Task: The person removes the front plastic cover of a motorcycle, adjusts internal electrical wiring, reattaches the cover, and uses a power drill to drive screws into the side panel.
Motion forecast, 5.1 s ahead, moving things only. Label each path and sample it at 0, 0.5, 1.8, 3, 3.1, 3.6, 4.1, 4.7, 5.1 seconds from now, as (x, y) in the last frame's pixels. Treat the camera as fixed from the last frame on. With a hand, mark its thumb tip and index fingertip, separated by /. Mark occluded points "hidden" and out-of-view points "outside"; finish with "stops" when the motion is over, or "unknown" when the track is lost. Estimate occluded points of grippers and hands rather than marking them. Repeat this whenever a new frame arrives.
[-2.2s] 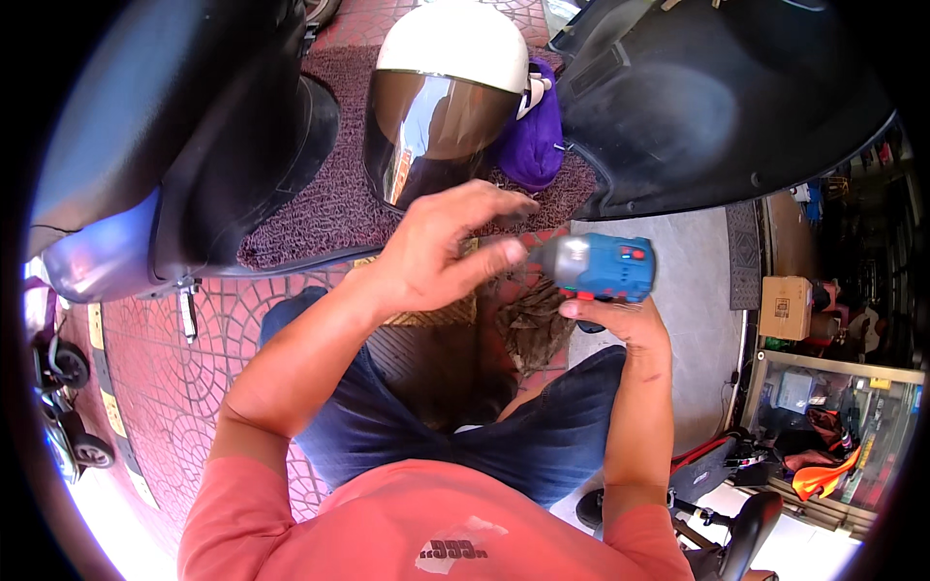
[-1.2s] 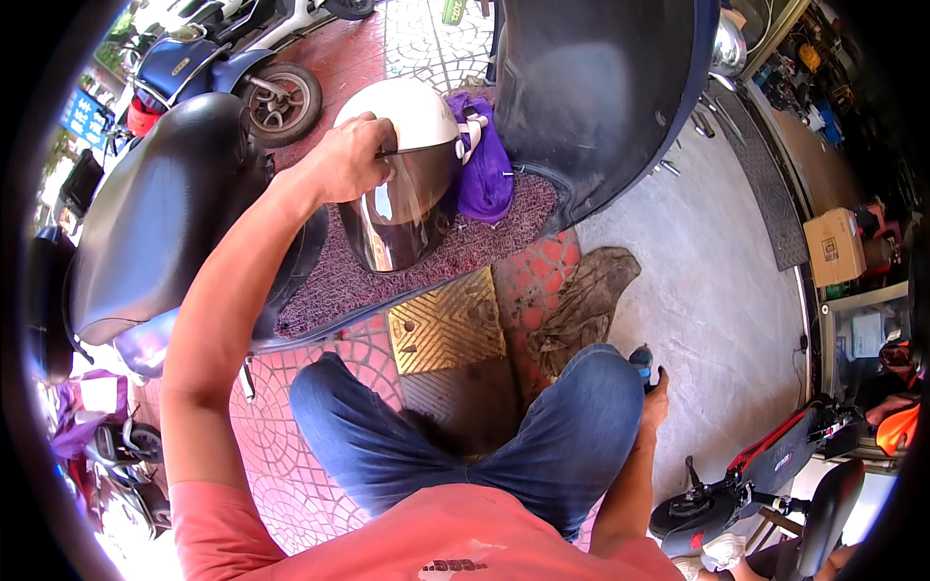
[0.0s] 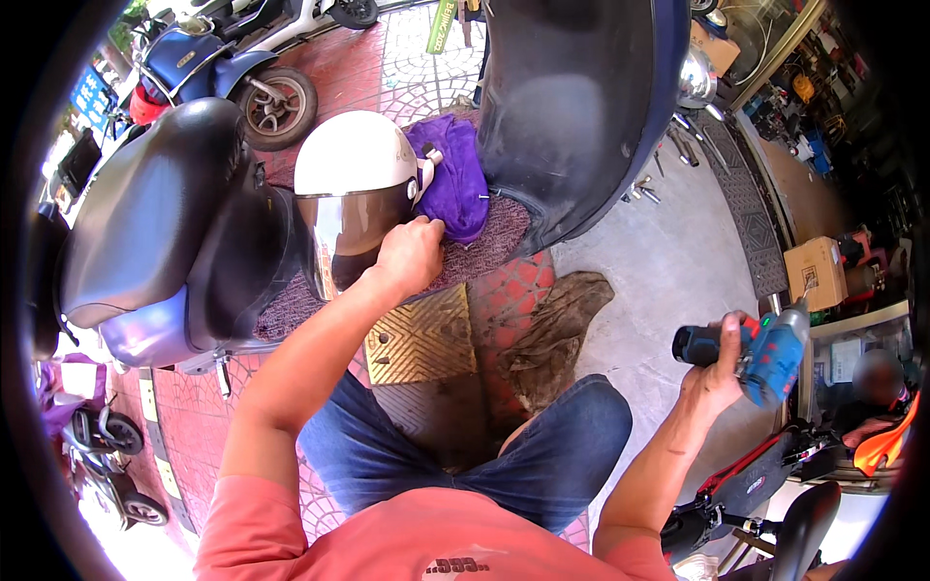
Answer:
blue cordless drill: (767, 356) (545, 355) (481, 355) (487, 274) (495, 274) (506, 268) (513, 267) (505, 260) (505, 261)
small metal screw: hidden (504, 227) (495, 257) (556, 223) (564, 226) stops
left hand: (436, 252)/(430, 242) (481, 195)/(497, 202) (487, 233)/(496, 244) (509, 295)/(516, 285) (514, 295)/(521, 286) (525, 292)/(528, 288) (531, 293)/(533, 291) (529, 285)/(531, 282) (531, 285)/(534, 282)
right hand: (727, 321)/(743, 318) (497, 347)/(513, 325) (468, 370)/(481, 304) (596, 200)/(631, 199) (593, 190)/(618, 192) (592, 187)/(612, 189) (592, 187)/(619, 189) (590, 187)/(607, 186) (587, 189)/(603, 188)

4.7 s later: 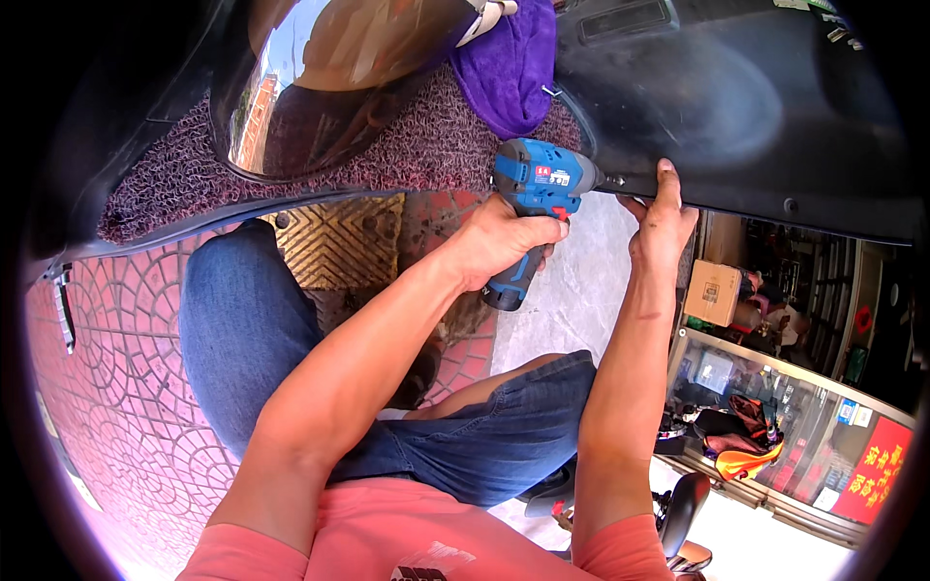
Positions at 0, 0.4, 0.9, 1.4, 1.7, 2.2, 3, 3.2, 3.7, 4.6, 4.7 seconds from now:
blue cordless drill: (539, 183) (537, 183) (536, 181) (537, 184) (541, 184) (542, 184) (540, 182) (542, 182) (538, 187) (601, 325) (602, 333)
left hand: (565, 231)/(562, 226) (567, 231)/(563, 226) (571, 219)/(564, 217) (571, 236)/(566, 225) (573, 236)/(568, 226) (574, 235)/(568, 227) (576, 235)/(569, 227) (576, 235)/(570, 226) (576, 231)/(568, 224) (537, 359)/(593, 314) (538, 360)/(591, 315)
right hand: (666, 159)/(664, 160) (663, 158)/(661, 160) (663, 157)/(660, 156) (662, 158)/(660, 157) (664, 159)/(660, 158) (664, 158)/(658, 156) (664, 158)/(657, 160) (660, 155)/(656, 158) (588, 197)/(575, 222) (545, 378)/(565, 306) (543, 377)/(563, 311)

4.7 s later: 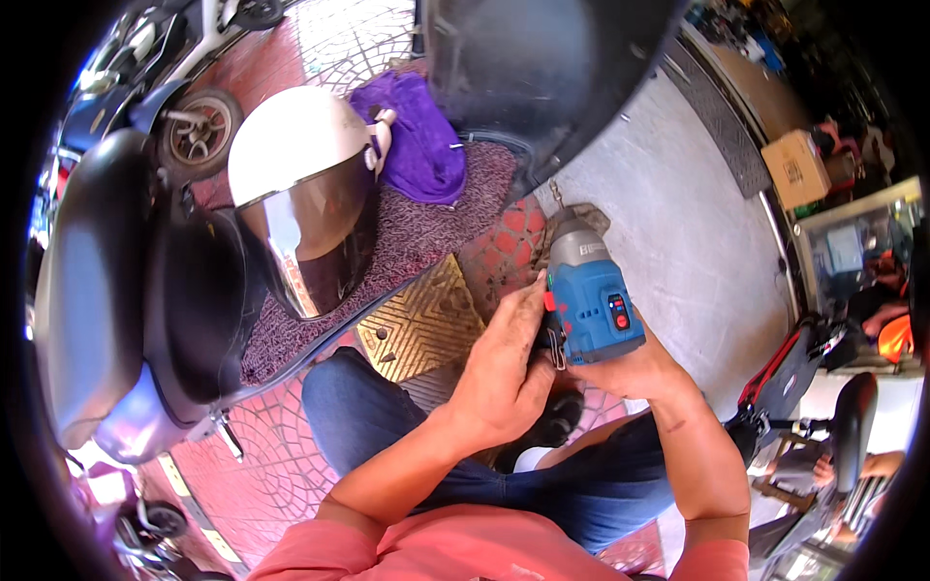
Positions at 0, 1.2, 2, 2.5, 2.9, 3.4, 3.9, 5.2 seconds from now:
blue cordless drill: (590, 298) (532, 287) (530, 294) (533, 302) (564, 313) (547, 306) (557, 304) (579, 284)
small metal screw: hidden hidden hidden hidden hidden hidden (451, 131) (508, 193)
left hand: (538, 347)/(558, 290) (457, 221)/(465, 226) (464, 217)/(476, 217) (432, 170)/(412, 167) (428, 190)/(418, 180) (415, 157)/(409, 145) (438, 124)/(447, 127) (494, 184)/(496, 186)
right hand: (556, 359)/(549, 298) (508, 293)/(501, 286) (516, 310)/(505, 299) (509, 307)/(506, 300) (542, 305)/(537, 304) (519, 301)/(515, 299) (530, 300)/(524, 299) (536, 299)/(541, 283)

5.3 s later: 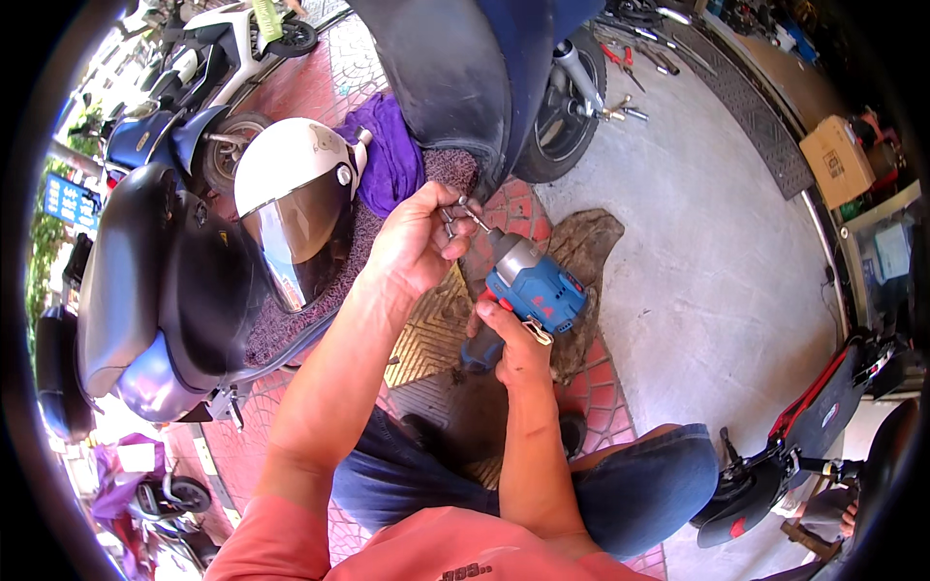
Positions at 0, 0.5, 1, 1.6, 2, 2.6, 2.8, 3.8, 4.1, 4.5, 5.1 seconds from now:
blue cordless drill: (533, 286) (542, 293) (536, 304) (509, 275) (507, 261) (511, 250) (519, 250) (505, 245) (504, 247) (494, 251) (500, 246)
small metal screw: (464, 202) (488, 214) (491, 246) (479, 217) (479, 203) (480, 196) (486, 194) (469, 198) (467, 198) (458, 201) (466, 199)
small metal screw: (448, 227) (471, 230) hidden hidden hidden hidden hidden hidden hidden hidden hidden
left hand: (450, 192)/(455, 195) (477, 202)/(481, 205) (486, 233)/(485, 239) (472, 209)/(478, 217) (468, 209)/(476, 211) (463, 216)/(464, 232) (469, 208)/(451, 193) (473, 203)/(473, 180) stops
right hand: (482, 306)/(496, 288) (502, 307)/(505, 293) (509, 317)/(510, 307) (490, 274)/(486, 276) (489, 263)/(480, 271) (491, 256)/(487, 265) (498, 254)/(494, 263) (494, 258)/(489, 260) (493, 257)/(486, 260) (482, 269)/(482, 270) (494, 259)/(486, 264)

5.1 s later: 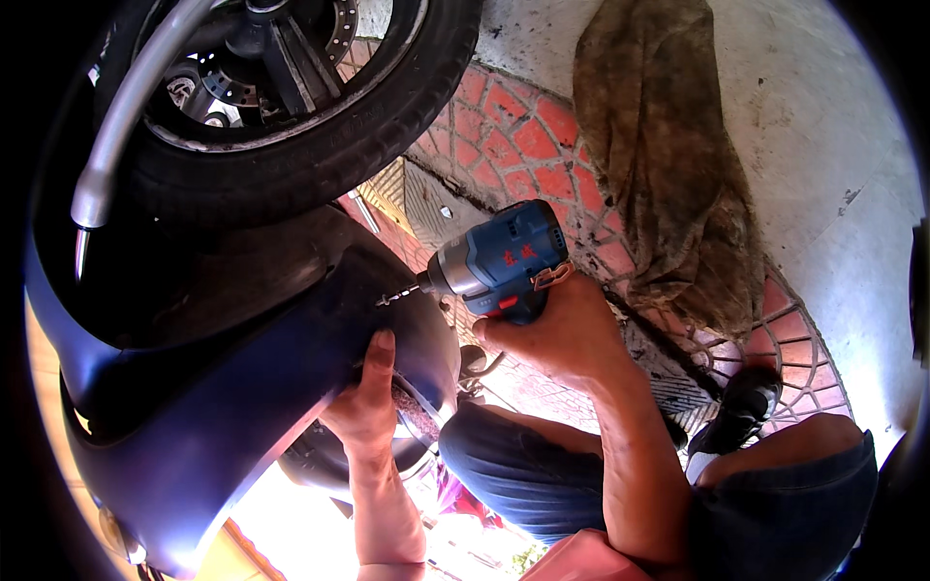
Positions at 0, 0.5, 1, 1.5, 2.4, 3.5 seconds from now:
blue cordless drill: (501, 260) (506, 259) (505, 263) (511, 261) (539, 250) (444, 455)
small metal screw: (384, 301) (386, 300) (385, 301) (387, 295) (420, 239) hidden
left hand: (381, 332)/(345, 299) (380, 332)/(347, 300) (382, 332)/(347, 303) (385, 331)/(350, 299) (389, 323)/(350, 301) (325, 490)/(336, 476)
right hand: (491, 328)/(502, 308) (491, 334)/(504, 304) (493, 327)/(499, 308) (486, 326)/(498, 310) (497, 313)/(504, 303) (449, 453)/(454, 422)

